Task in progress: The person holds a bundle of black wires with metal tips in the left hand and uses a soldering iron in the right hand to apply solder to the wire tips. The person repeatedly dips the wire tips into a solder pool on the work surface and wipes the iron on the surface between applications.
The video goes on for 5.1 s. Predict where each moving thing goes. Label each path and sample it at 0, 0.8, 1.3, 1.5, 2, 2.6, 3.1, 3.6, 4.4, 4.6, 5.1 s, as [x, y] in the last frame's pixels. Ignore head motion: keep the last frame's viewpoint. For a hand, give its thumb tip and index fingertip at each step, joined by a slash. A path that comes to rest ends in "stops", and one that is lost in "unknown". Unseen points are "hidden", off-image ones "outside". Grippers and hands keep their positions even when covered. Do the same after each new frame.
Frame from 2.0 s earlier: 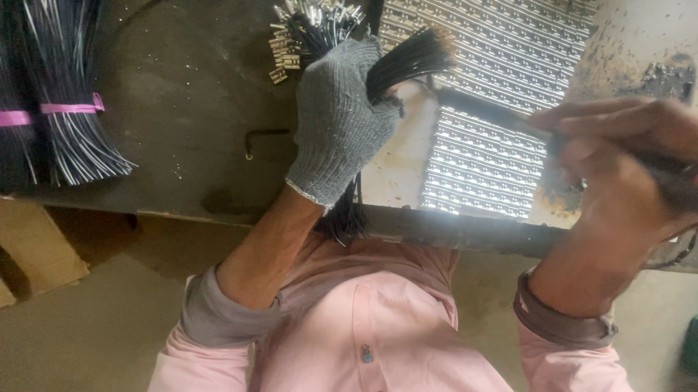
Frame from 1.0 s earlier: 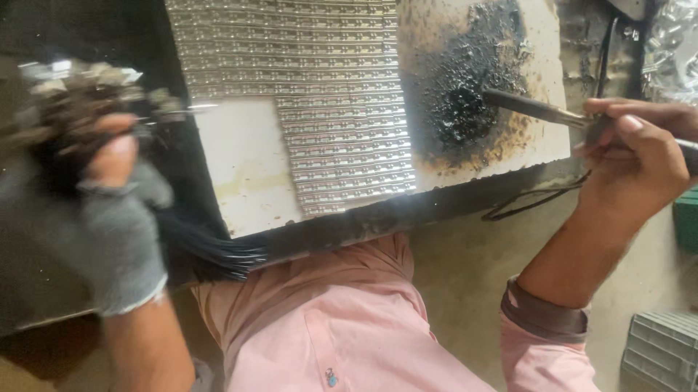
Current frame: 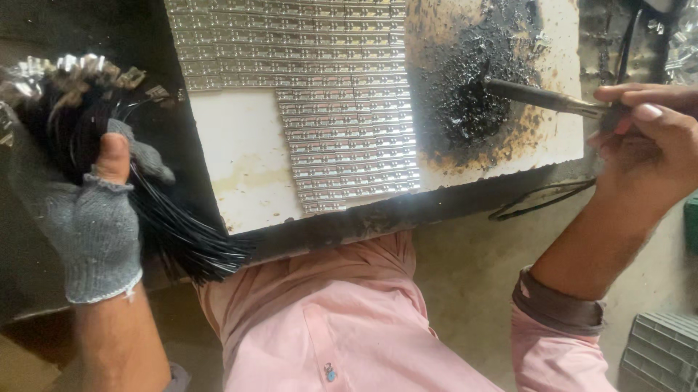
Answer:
bundle of black wires with metal tips: [93, 158] [202, 245] [219, 236] [220, 235] [220, 237] [108, 246] [208, 243] [243, 233] [243, 231] [245, 230] [216, 245]
soldering iron: [611, 114] [553, 156] [433, 234] [431, 236] [465, 210] [623, 131] [616, 111] [462, 237] [453, 253] [451, 225] [644, 119]
left hand: [120, 132]/[117, 134] [242, 216]/[238, 214] [256, 229]/[249, 224] [256, 229]/[253, 224] [256, 232]/[250, 222] [128, 219]/[129, 215] [244, 219]/[235, 221] [279, 216]/[277, 206] [276, 225]/[276, 212] [277, 221]/[277, 209] [227, 238]/[228, 222]
right hand: [655, 117]/[632, 116] [584, 172]/[586, 170] [442, 221]/[445, 233] [428, 232]/[424, 224] [485, 255]/[473, 227] [663, 141]/[647, 128] [638, 131]/[627, 128] [488, 232]/[481, 242] [456, 258]/[444, 247] [497, 246]/[475, 228] [685, 135]/[668, 127]

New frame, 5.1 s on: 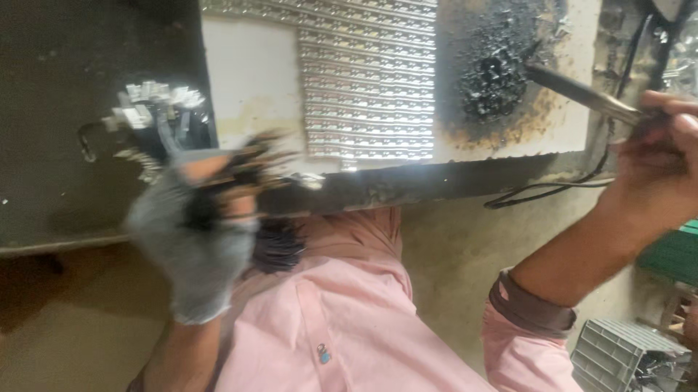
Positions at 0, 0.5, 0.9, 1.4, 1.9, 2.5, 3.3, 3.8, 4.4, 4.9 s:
bundle of black wires with metal tips: [207, 191] [218, 192] [240, 186] [257, 180] [262, 179] [260, 182] [110, 163] [206, 172] [228, 163] [235, 165]
soldering iron: [643, 122] [611, 110] [541, 186] [481, 211] [482, 208] [511, 196] [601, 117] [548, 171] [450, 191] [449, 175]
left hand: [221, 183]/[222, 168] [248, 175]/[239, 168] [284, 175]/[285, 160] [290, 177]/[293, 167] [298, 184]/[291, 164] [294, 183]/[289, 171] [125, 137]/[123, 136] [249, 151]/[243, 141] [269, 164]/[257, 151] [277, 174]/[256, 145]
right hand: [680, 140]/[665, 132] [656, 124]/[637, 117] [582, 195]/[582, 179] [515, 199]/[502, 210] [509, 200]/[503, 206] [544, 219]/[541, 199] [639, 127]/[619, 124] [572, 177]/[562, 175] [475, 185]/[471, 189] [461, 179]/[468, 175]

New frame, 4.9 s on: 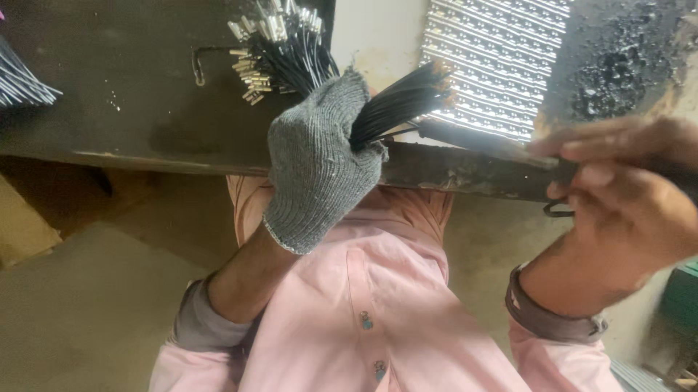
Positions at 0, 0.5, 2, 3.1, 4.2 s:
bundle of black wires with metal tips: [338, 118] [327, 113] [364, 111] [293, 104] [323, 91]
soldering iron: [562, 169] outside [580, 188] outside [668, 157]
left hand: [374, 135]/[366, 101] [344, 115]/[348, 102] [403, 139]/[399, 100] [317, 84]/[318, 76] [376, 72]/[366, 74]
right hand: [573, 176]/[587, 172] outside [603, 180]/[614, 188] outside [697, 160]/[685, 145]

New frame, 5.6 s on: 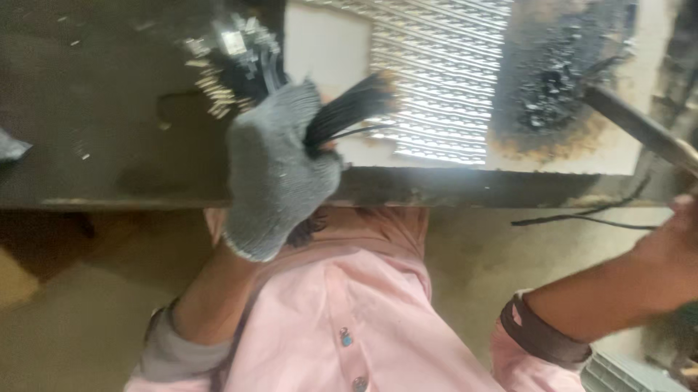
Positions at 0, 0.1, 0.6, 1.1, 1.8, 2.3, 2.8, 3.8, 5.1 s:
bundle of black wires with metal tips: [294, 128] [294, 128] [158, 110] [297, 131] [299, 130] [308, 128] [300, 126] [271, 122] [277, 121]
soldering iron: [678, 155] outside [672, 143] [651, 127] [550, 195] [528, 187] [508, 191] outside hidden
left hand: [321, 125]/[322, 127] [320, 121]/[323, 128] [203, 80]/[214, 99] [340, 111]/[337, 111] [344, 124]/[345, 114] [342, 139]/[340, 114] [336, 136]/[332, 112] [297, 113]/[290, 104] [311, 115]/[312, 97]
right hand: outside outside outside/[690, 147] [664, 155]/[646, 149] [589, 190]/[585, 193] [557, 180]/[553, 186] [519, 181]/[517, 169] outside outside

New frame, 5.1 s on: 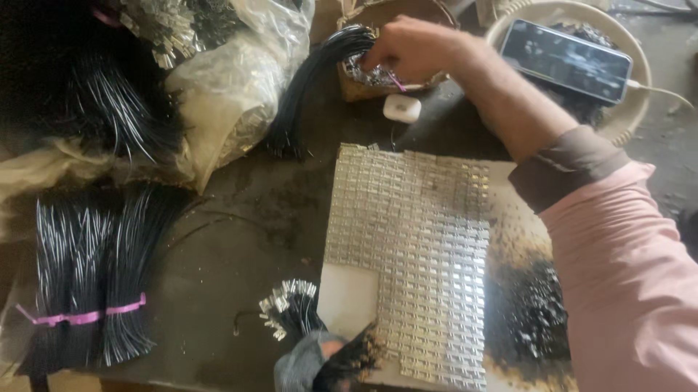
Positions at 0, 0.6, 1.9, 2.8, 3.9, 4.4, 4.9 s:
bundle of black wires with metal tips: [318, 348] [320, 351] [309, 372] stops
small lump of silver solder: hidden [373, 48] [567, 348] [556, 320] stops
left hand: [346, 343]/[347, 329] [340, 349]/[341, 334] [340, 358]/[330, 358] [339, 361]/[326, 360] [339, 356]/[328, 353] [337, 357]/[328, 356] [336, 357]/[325, 357]
right hand: [397, 67]/[365, 69] [382, 48]/[373, 40] [570, 323]/[558, 312] [573, 302]/[568, 288] outside outside outside

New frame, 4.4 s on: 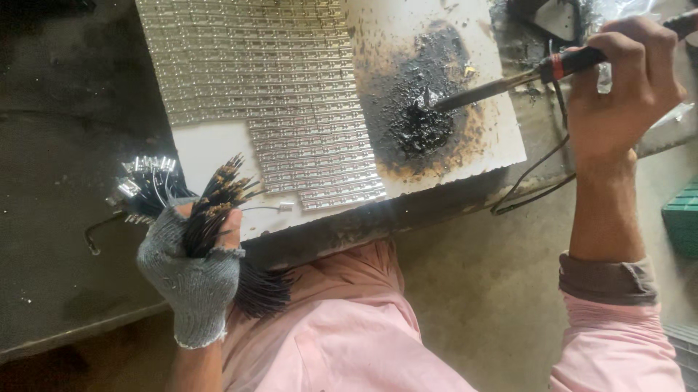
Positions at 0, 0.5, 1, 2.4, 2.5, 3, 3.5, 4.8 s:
soldering iron: [551, 69] [543, 64] [528, 61] [531, 110] [530, 111] [526, 135] [534, 127] [535, 128]
right hand: [597, 64]/[596, 54] [591, 48]/[586, 45] [540, 72]/[542, 49] [536, 111]/[555, 91] [534, 113]/[552, 90] [538, 124]/[532, 128] [552, 120]/[548, 120] [558, 124]/[547, 129]

